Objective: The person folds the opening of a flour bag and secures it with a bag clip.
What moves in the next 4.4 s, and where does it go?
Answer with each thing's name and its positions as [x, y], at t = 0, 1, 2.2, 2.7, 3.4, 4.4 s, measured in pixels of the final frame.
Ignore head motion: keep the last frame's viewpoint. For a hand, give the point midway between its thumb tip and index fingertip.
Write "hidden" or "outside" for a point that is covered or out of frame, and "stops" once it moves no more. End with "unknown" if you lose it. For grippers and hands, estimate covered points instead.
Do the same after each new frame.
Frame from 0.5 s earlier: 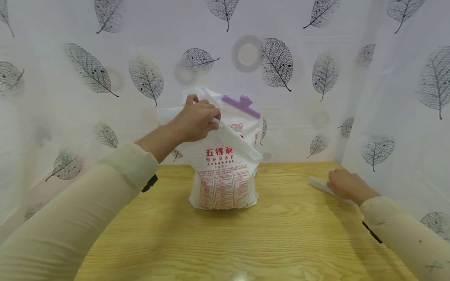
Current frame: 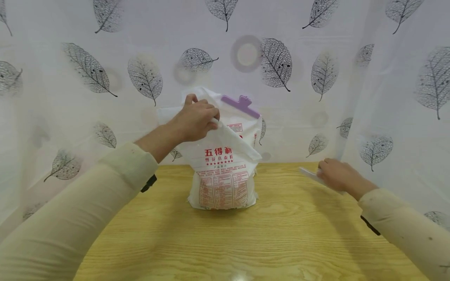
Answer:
white bag clip: [321, 180] [291, 168] [276, 163] [264, 158] [247, 148] [238, 142]
right hand: [319, 175] [293, 164] [279, 159] [267, 152] [248, 141] [244, 136]

